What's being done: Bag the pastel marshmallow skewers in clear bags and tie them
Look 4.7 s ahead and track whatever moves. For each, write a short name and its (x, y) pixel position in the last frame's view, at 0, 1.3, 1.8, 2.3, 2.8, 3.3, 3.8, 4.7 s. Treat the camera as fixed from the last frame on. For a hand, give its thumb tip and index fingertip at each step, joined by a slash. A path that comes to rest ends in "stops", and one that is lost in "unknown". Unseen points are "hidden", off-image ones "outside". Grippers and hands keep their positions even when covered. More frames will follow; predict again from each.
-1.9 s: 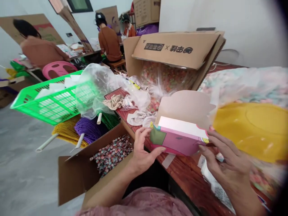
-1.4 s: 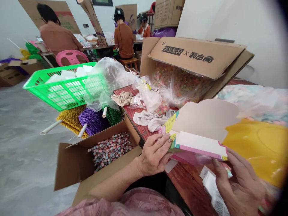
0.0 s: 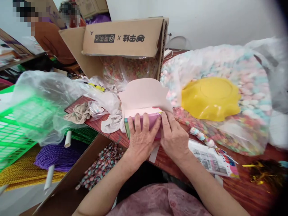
pink cardboard display box: (145, 113) (142, 114) (140, 115) (146, 118) (143, 114) (140, 114) (139, 114) (137, 115)
left hand: (159, 138)/(159, 117) (159, 138)/(153, 116) (158, 137)/(152, 119) (161, 139)/(151, 117) (165, 143)/(156, 115) (160, 137)/(151, 112) (161, 137)/(153, 115) (162, 141)/(156, 119)
right hand: (165, 127)/(163, 113) (164, 132)/(157, 123) (162, 135)/(155, 127) (163, 130)/(159, 121) (172, 135)/(168, 127) (167, 130)/(163, 120) (161, 126)/(158, 119) (161, 126)/(156, 116)

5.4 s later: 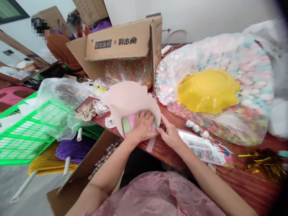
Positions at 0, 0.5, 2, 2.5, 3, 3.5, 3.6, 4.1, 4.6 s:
pink cardboard display box: (134, 113) (133, 109) (135, 111) (133, 112) (136, 111) (137, 110) (135, 111) (132, 107) (159, 113)
wrapped pastel marshmallow skewer: (198, 129) (198, 129) (156, 99) (157, 98) (152, 103) (149, 103) (146, 103) (145, 93) (141, 91)
left hand: (158, 129)/(155, 117) (154, 130)/(154, 117) (154, 132)/(158, 125) (154, 132)/(156, 124) (155, 133)/(158, 124) (153, 132)/(157, 125) (153, 132)/(157, 124) (155, 129)/(159, 126) (177, 136)/(183, 128)
right hand: (158, 128)/(158, 111) (155, 130)/(153, 114) (147, 107)/(149, 109) (144, 108)/(147, 110) (145, 110)/(147, 113) (144, 108)/(148, 96) (143, 105)/(144, 91) (149, 100)/(144, 95) outside

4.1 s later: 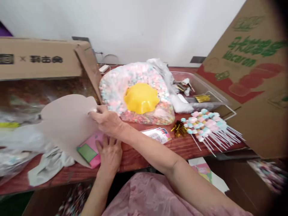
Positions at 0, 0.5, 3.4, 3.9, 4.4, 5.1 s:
pink cardboard display box: (81, 133) (117, 126) (83, 123) stops
pink marshmallow skewer: hidden hidden hidden (170, 135) (174, 131) (169, 145)
clear printed candy bag: hidden hidden (152, 132) (148, 133) (150, 141) (154, 144)
left hand: (117, 144)/(120, 138) (137, 139)/(139, 131) (150, 137)/(150, 138) (149, 135)/(147, 140) (146, 142)/(150, 144) (154, 144)/(153, 146)
right hand: (100, 118)/(93, 115) (201, 137)/(199, 137) unknown

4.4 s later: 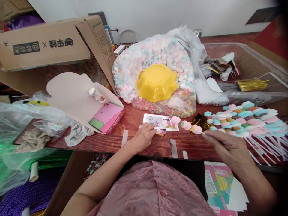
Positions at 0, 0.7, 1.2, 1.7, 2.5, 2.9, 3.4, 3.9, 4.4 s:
pink marshmallow skewer: (186, 125) (177, 140) (174, 139) (168, 141) (164, 136) (164, 139) (163, 140) (156, 138) (155, 135)
clear printed candy bag: (157, 131) (159, 136) (161, 140) (165, 142) (154, 137) (151, 141) (152, 140) (154, 139) (154, 135)
left hand: (152, 132)/(156, 134) (159, 135)/(159, 138) (172, 153)/(170, 140) (175, 160)/(178, 134) (154, 148)/(157, 123) (152, 144)/(150, 142) (151, 139)/(151, 138) (154, 137)/(152, 136) (157, 142)/(154, 137)
right hand: (205, 138)/(201, 135) (204, 144)/(196, 142) (200, 145)/(192, 142) (196, 142)/(190, 146) (182, 137)/(183, 143) (189, 141)/(181, 139) (181, 144)/(182, 151) (172, 139)/(171, 145) (170, 133)/(167, 137)

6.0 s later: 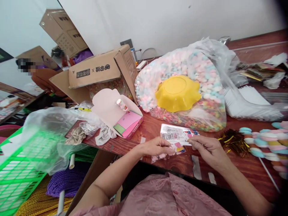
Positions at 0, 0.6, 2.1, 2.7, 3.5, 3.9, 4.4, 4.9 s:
pink marshmallow skewer: (164, 154) (175, 152) (181, 150) (171, 154) (179, 154) (175, 150) (173, 161) (169, 174)
clear printed candy bag: (167, 152) (175, 151) (183, 151) (173, 153) (180, 153) (176, 149) (174, 160) (171, 176)
gold twist tie: hidden hidden hidden (214, 158) (184, 144) (180, 143) (183, 151) (190, 184)
right hand: (191, 141)/(189, 146) (181, 141)/(179, 144) (229, 156)/(226, 156) (220, 160)/(218, 158) (190, 150)/(182, 146) (186, 149)/(186, 150) (188, 158)/(187, 162) (196, 189)/(185, 189)

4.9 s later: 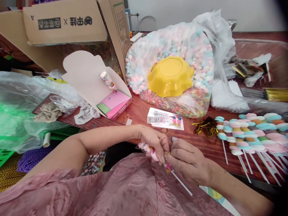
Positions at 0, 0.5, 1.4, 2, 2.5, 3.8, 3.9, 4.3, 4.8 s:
pink cardboard display box: (100, 90) (100, 90) (100, 90) (100, 90) (112, 91) (113, 92) stops
pink marshmallow skewer: (151, 152) (171, 132) (137, 123) (104, 88) (119, 80) (115, 80) (119, 83) (118, 83) (113, 88)
clear printed candy bag: (153, 154) (171, 132) (137, 122) (104, 88) (118, 81) (115, 81) (119, 83) (117, 83) (113, 88)
gold twist tie: (168, 160) (153, 139) (131, 110) (120, 97) (113, 89) hidden hidden hidden hidden
left hand: (167, 169)/(162, 166) (174, 139)/(167, 138) (133, 126)/(132, 109) (98, 89)/(100, 82) (121, 118)/(120, 109) stops
right hand: (173, 163)/(163, 164) (176, 135)/(175, 140) (134, 111)/(134, 112) (109, 95)/(111, 99) (110, 89)/(114, 90) (111, 89)/(113, 91) (113, 90)/(115, 93) (113, 90)/(114, 93) (112, 93)/(114, 94)

